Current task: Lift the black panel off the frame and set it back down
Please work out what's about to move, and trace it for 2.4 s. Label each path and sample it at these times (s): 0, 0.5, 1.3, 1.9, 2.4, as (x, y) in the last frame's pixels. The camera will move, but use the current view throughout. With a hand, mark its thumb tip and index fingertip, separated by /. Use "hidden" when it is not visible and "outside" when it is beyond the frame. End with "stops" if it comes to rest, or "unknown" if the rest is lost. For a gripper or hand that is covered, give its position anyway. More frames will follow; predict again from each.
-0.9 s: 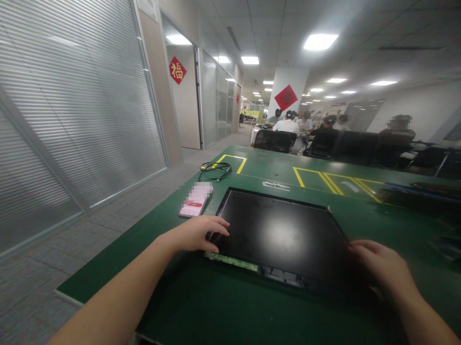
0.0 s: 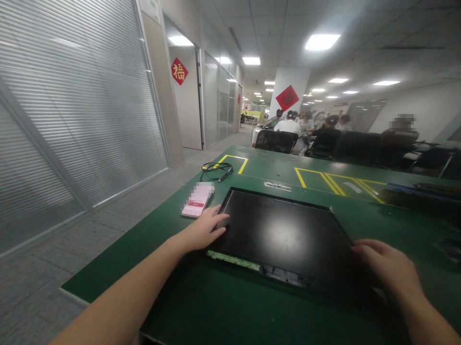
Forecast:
left hand: (225, 229)/(229, 218) (216, 225)/(228, 216) (227, 220)/(225, 206) (230, 225)/(230, 208) (232, 221)/(231, 206)

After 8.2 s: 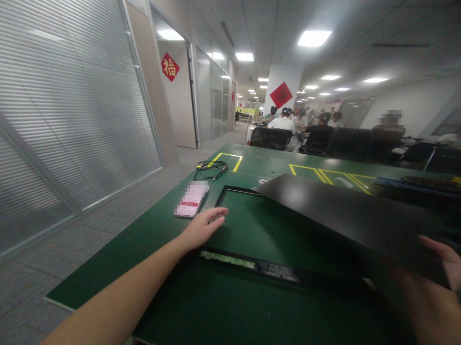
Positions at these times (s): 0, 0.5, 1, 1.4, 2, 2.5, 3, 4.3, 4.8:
flat black panel: hidden (319, 222) (278, 212) (260, 208) (273, 220) (275, 223) stops
left hand: (226, 219)/(230, 211) (221, 213)/(226, 204) (206, 199)/(211, 191) (202, 200)/(208, 189) (215, 217)/(216, 207) (217, 219)/(217, 210) (221, 216)/(218, 210) (226, 218)/(221, 205) (226, 219)/(220, 207)

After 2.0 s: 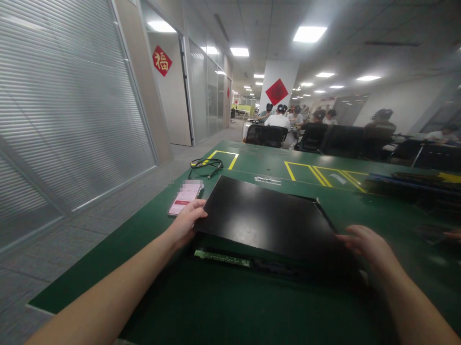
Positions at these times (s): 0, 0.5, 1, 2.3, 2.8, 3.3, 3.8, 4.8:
left hand: (208, 216)/(210, 205) (211, 218)/(211, 208) (215, 215)/(212, 209) (220, 217)/(215, 204) stops
right hand: (344, 229)/(345, 229) (343, 231)/(342, 231) (341, 233)/(339, 234) (340, 232)/(335, 234) stops

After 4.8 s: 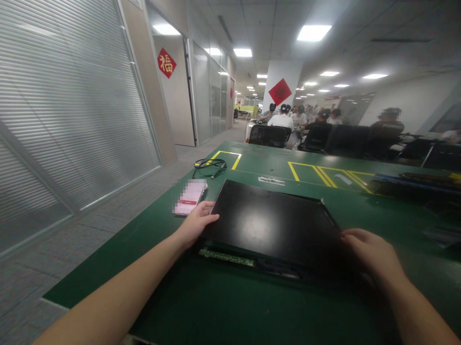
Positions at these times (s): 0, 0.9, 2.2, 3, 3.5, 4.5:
left hand: (223, 217)/(217, 206) (217, 220)/(217, 213) (222, 231)/(224, 214) (215, 250)/(229, 230) (214, 249)/(228, 235) (210, 221)/(211, 223)

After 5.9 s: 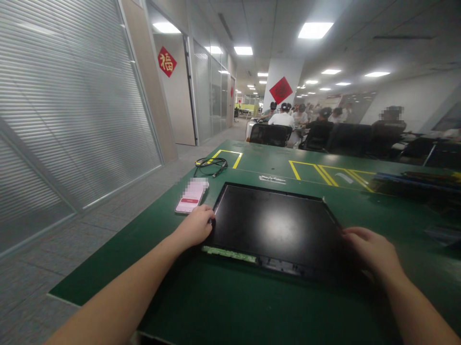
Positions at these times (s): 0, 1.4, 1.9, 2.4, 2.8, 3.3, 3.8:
flat black panel: (277, 228) (276, 228) (278, 223) (273, 219) (271, 218) stops
left hand: (206, 223)/(215, 223) (208, 219)/(215, 214) (221, 214)/(226, 204) (217, 212)/(216, 198) (215, 206)/(214, 197) (221, 207)/(211, 195) (224, 207)/(223, 201)

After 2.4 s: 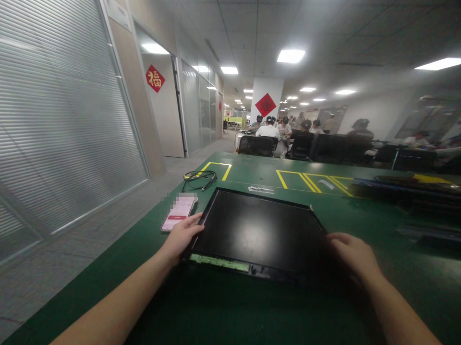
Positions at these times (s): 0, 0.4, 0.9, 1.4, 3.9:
flat black panel: (263, 231) (260, 230) (260, 230) (259, 229) (271, 212)
left hand: (205, 228)/(205, 213) (203, 222)/(202, 213) (210, 223)/(200, 210) (213, 223)/(212, 216) (206, 216)/(209, 203)

